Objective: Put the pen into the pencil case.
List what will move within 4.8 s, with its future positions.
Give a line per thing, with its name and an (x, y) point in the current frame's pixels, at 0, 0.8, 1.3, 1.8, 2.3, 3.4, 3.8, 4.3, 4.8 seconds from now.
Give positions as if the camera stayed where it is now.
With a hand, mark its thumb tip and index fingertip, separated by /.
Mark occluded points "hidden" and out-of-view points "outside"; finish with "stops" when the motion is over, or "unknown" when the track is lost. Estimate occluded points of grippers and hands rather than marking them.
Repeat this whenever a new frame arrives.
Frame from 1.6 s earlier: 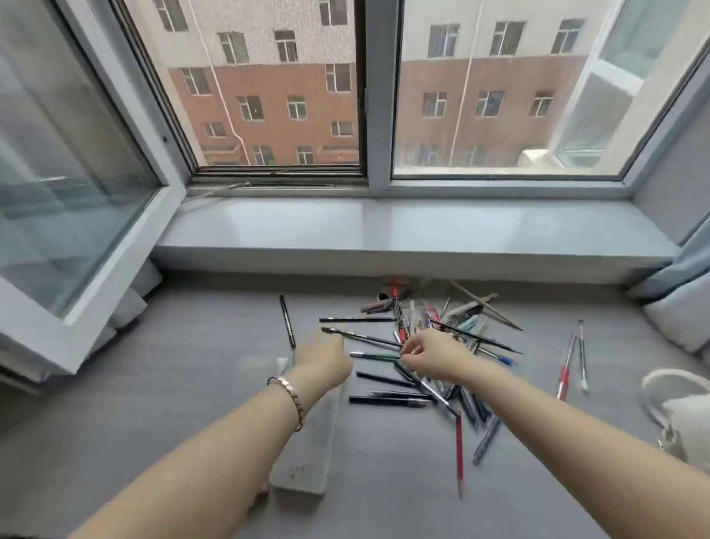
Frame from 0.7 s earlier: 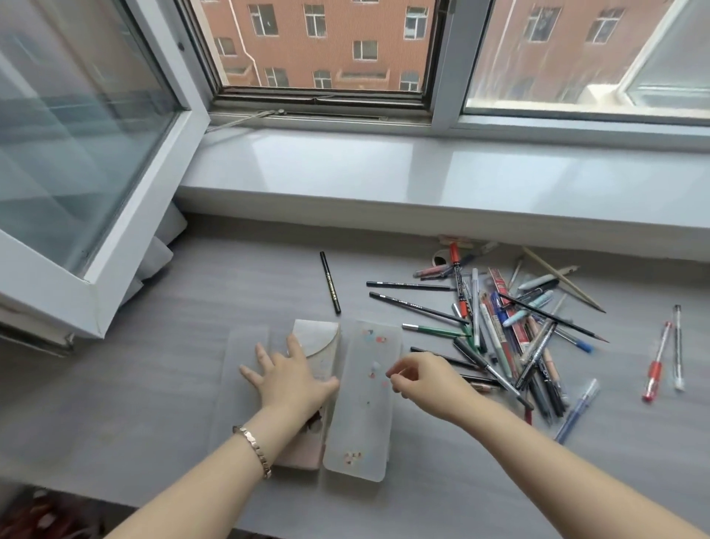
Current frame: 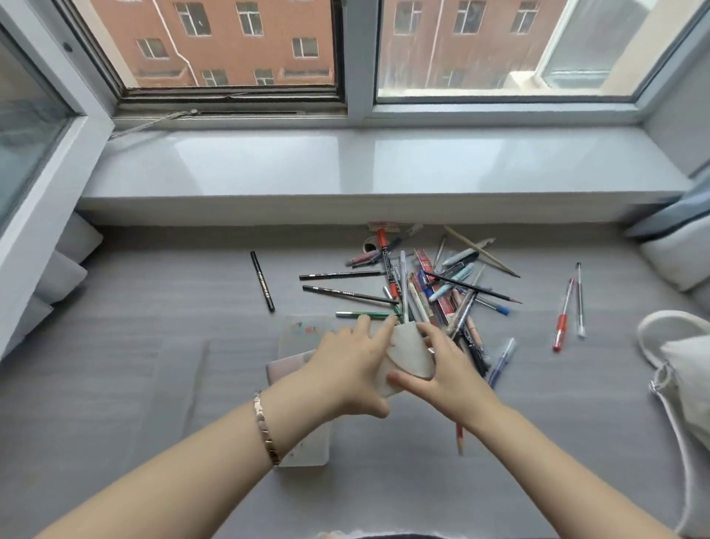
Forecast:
cream pencil case with bear picture: (361, 361) (350, 398) (339, 373) (348, 372) (351, 378) (364, 410) (347, 407) (364, 402) (364, 401)
black pen and tan pen bunch: hidden hidden hidden (474, 295) (497, 336) (414, 350) (392, 338) (381, 327) (377, 327)
blue pen with frosted cap: (500, 363) (500, 363) (500, 363) (500, 363) (500, 363) (500, 363) (500, 363) (512, 384) (523, 360)
left hand: (384, 399)/(397, 308) (362, 336)/(359, 356) (332, 301)/(331, 324) (348, 302)/(344, 325) (352, 308)/(352, 330) (368, 318)/(374, 339) (345, 315)/(354, 339) (360, 316)/(363, 349) (358, 317)/(362, 349)
right hand: (387, 371)/(411, 319) (474, 290)/(461, 289) (479, 329)/(463, 327) (459, 294)/(474, 317) (471, 306)/(448, 303) (407, 298)/(397, 298) (398, 307)/(395, 304) (497, 361)/(516, 355) (476, 351)/(467, 326)

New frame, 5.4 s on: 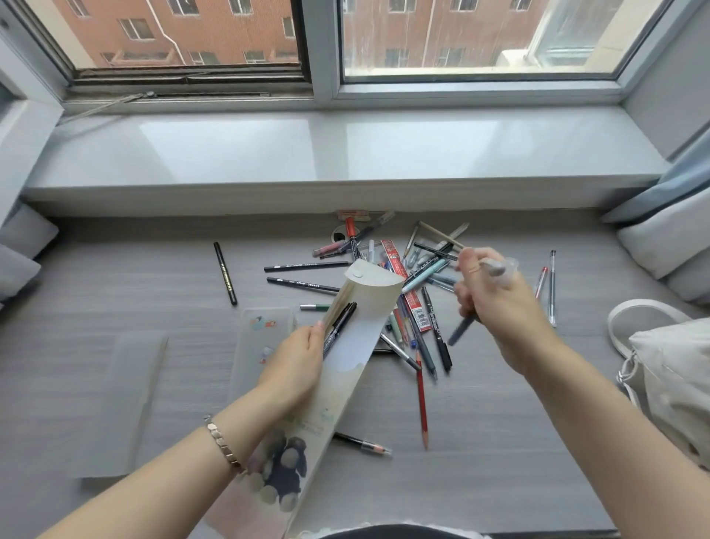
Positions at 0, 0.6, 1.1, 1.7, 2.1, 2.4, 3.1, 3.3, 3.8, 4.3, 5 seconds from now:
cream pencil case with bear picture: (314, 402) (327, 408) (346, 393) (348, 386) (318, 390) (315, 398) (326, 402) (318, 395) (305, 376) (310, 387) (304, 398)
black pen and tan pen bunch: (338, 326) (351, 347) (384, 342) (390, 327) (362, 329) (355, 341) hidden hidden hidden hidden hidden
blue pen with frosted cap: (479, 307) (372, 333) (404, 332) (410, 327) (380, 330) (369, 340) (370, 332) (371, 330) (359, 309) (364, 326) (355, 333)
peach pen: (488, 269) (364, 341) hidden hidden hidden hidden hidden hidden hidden hidden hidden
red and clear gel pen pair: (548, 284) (548, 284) (548, 284) (528, 291) (454, 293) (442, 288) (357, 340) (358, 328) (344, 310) (349, 323) (340, 331)
clear pen with blue cap: (459, 293) (459, 293) (459, 293) (459, 293) (459, 293) (459, 293) (459, 293) (454, 293) (442, 294) (435, 314) (459, 341)
black marker: (437, 331) (437, 331) (437, 331) (437, 331) (437, 331) (437, 331) (437, 331) (437, 331) (437, 331) (439, 336) (464, 343)
left hand: (318, 314)/(319, 349) (335, 314)/(335, 344) (352, 302)/(356, 330) (353, 297)/(356, 324) (322, 302)/(330, 332) (320, 308)/(327, 336) (329, 306)/(335, 333) (319, 305)/(329, 337) (303, 295)/(310, 329) (311, 305)/(316, 340) (303, 309)/(306, 345)
right hand: (457, 244)/(449, 269) (364, 312)/(365, 292) (475, 278)/(466, 268) (527, 318)/(548, 286) (451, 312)/(440, 311) (432, 265)/(395, 293) (366, 311)/(367, 310) (404, 288)/(401, 284) (453, 310)/(451, 303) (432, 328)/(446, 320) (448, 327)/(445, 269)

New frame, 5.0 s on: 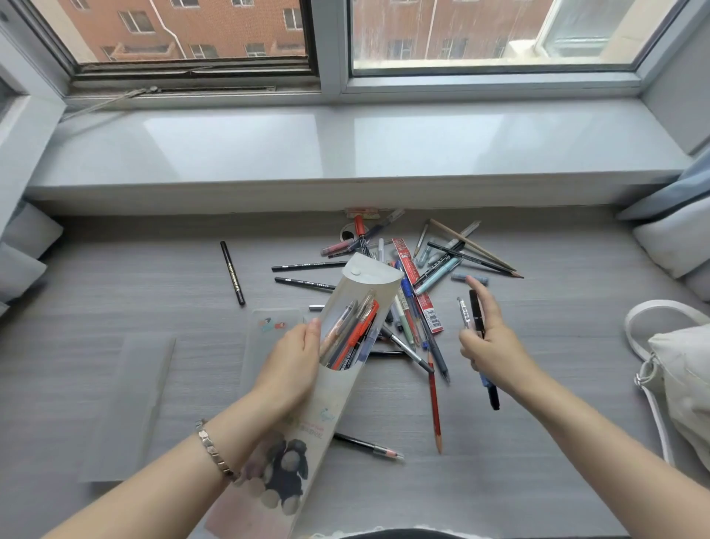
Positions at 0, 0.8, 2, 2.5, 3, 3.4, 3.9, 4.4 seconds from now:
cream pencil case with bear picture: (316, 402) (301, 420) (325, 413) (308, 412) (227, 361) (181, 330) (234, 322) (282, 349)
blue pen with frosted cap: (371, 339) (365, 358) hidden hidden hidden hidden hidden hidden
red and clear gel pen pair: (354, 335) (348, 356) (364, 344) (338, 339) (231, 277) (169, 249) (234, 242) (294, 279)
clear pen with blue cap: (475, 345) (456, 381) (355, 339) (335, 334) (231, 280) (172, 254) (236, 250) (293, 285)
black marker: (484, 349) (474, 396) (380, 342) (359, 337) (254, 283) (200, 255) (260, 251) (315, 289)
black pen with gold lettering: (233, 273) (233, 273) (233, 273) (233, 273) (233, 273) (237, 267) (358, 219) (377, 209)
red-capped marker: (361, 235) (361, 235) (361, 235) (361, 235) (361, 235) (361, 235) (354, 247) (342, 224)
left hand: (314, 311)/(318, 349) (309, 327)/(311, 364) (328, 315)/(338, 340) (311, 316)/(324, 340) (200, 277)/(217, 296) (143, 251)/(164, 265) (211, 240)/(231, 261) (268, 269)/(281, 293)
right hand: (463, 330)/(460, 270) (424, 353)/(436, 369) (384, 325)/(395, 299) (351, 331)/(371, 296) (306, 247)/(302, 242) (236, 272)/(242, 262) (352, 236)/(372, 236) (343, 228)/(342, 236)

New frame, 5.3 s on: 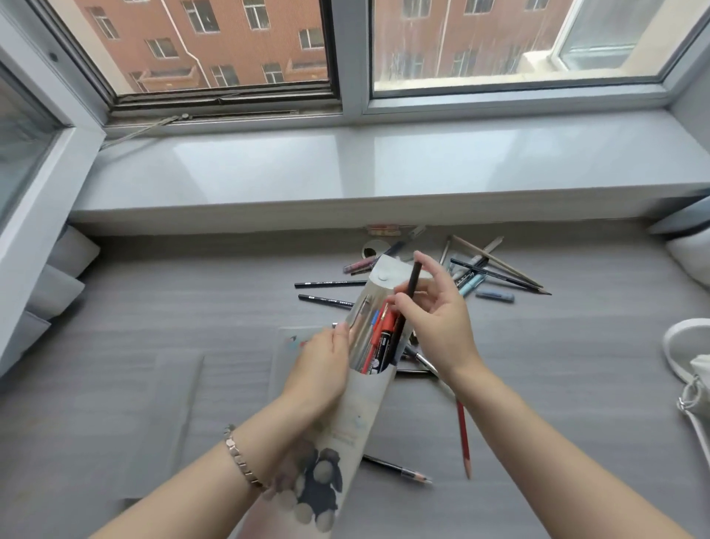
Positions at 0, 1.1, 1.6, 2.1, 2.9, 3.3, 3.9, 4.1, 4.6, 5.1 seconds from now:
cream pencil case with bear picture: (346, 409) (294, 403) (302, 397) (325, 413) (335, 416) (343, 429) (325, 409) (323, 411) (333, 419) (341, 426)
black pen with gold lettering: (404, 311) (334, 333) (345, 330) (370, 352) hidden hidden hidden hidden hidden hidden
red-capped marker: (385, 336) (316, 321) (325, 316) (353, 337) hidden hidden hidden hidden hidden hidden
silver pen with grey cap: (427, 366) (422, 323) (405, 294) (425, 320) (409, 310) (395, 330) (361, 341) (357, 346) (372, 362) hidden
white pen: (404, 289) (404, 289) (401, 276) (450, 293) (366, 349) hidden hidden hidden hidden hidden
blue pen and orange pen bunch: (426, 300) (426, 300) hidden hidden hidden hidden (427, 297) (415, 295) (402, 307) (383, 336)
dark pencil with red tip: (500, 277) (500, 277) (500, 277) (500, 277) (500, 277) (500, 277) (500, 277) (513, 290) (543, 365) (543, 365)
left hand: (337, 315)/(349, 336) (278, 317)/(291, 338) (288, 312)/(304, 335) (316, 329)/(326, 355) (319, 331)/(333, 349) (339, 335)/(350, 371) (310, 322)/(324, 346) (307, 326)/(322, 354) (325, 330)/(336, 359) (337, 333)/(346, 365)
right hand: (395, 294)/(410, 253) (421, 335)/(427, 341) (403, 312)/(413, 318) (395, 321)/(399, 319) (384, 314)/(388, 302) (385, 316)/(416, 265) (429, 303)/(435, 303) (425, 310)/(426, 303) (394, 290)/(381, 308) (399, 291)/(399, 290)

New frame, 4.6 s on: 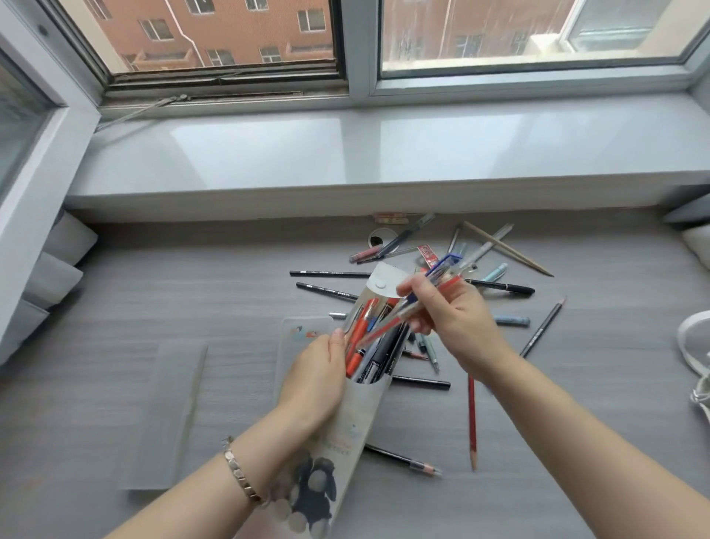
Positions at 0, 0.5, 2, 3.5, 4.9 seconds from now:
cream pencil case with bear picture: (342, 411) (351, 419) (351, 425) (351, 433) (361, 424)
blue pen and orange pen bunch: (416, 298) (395, 328) (370, 348) (387, 356) (386, 341)
dark grey pen: hidden hidden (428, 329) (412, 364) (408, 362)
left hand: (334, 320)/(344, 351) (346, 324)/(355, 357) (338, 335)/(349, 365) (358, 338)/(363, 364) (353, 328)/(364, 354)
right hand: (408, 279)/(394, 299) (412, 281)/(412, 280) (425, 300)/(430, 297) (422, 313)/(408, 302) (395, 336)/(410, 315)

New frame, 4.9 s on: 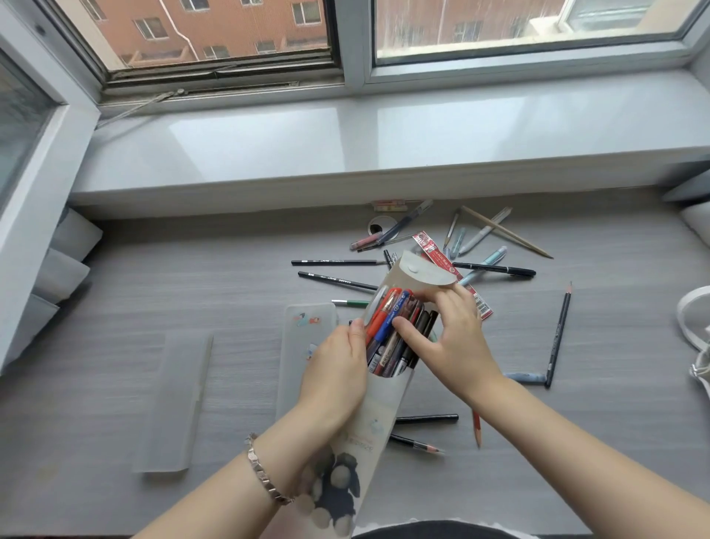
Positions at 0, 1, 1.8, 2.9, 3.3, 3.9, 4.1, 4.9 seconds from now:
cream pencil case with bear picture: (364, 402) (346, 406) (356, 383) (373, 353) (380, 355) (388, 375) (387, 372) (375, 375)
blue pen and orange pen bunch: (386, 322) (395, 342) (401, 350) hidden hidden hidden hidden hidden
dark grey pen: (408, 342) (413, 371) (424, 376) hidden hidden hidden hidden hidden
left hand: (354, 310)/(366, 336) (402, 346)/(374, 343) (346, 429)/(334, 323) (372, 395)/(342, 323) (377, 398)/(355, 317) (365, 402)/(376, 332) (363, 396)/(381, 335) (357, 397)/(357, 337)
right hand: (394, 316)/(409, 297) (412, 327)/(419, 297) (421, 324)/(447, 306) (459, 322)/(435, 315) (425, 371)/(453, 297) (430, 374)/(426, 374) (440, 370)/(431, 374) (404, 364)/(420, 329)

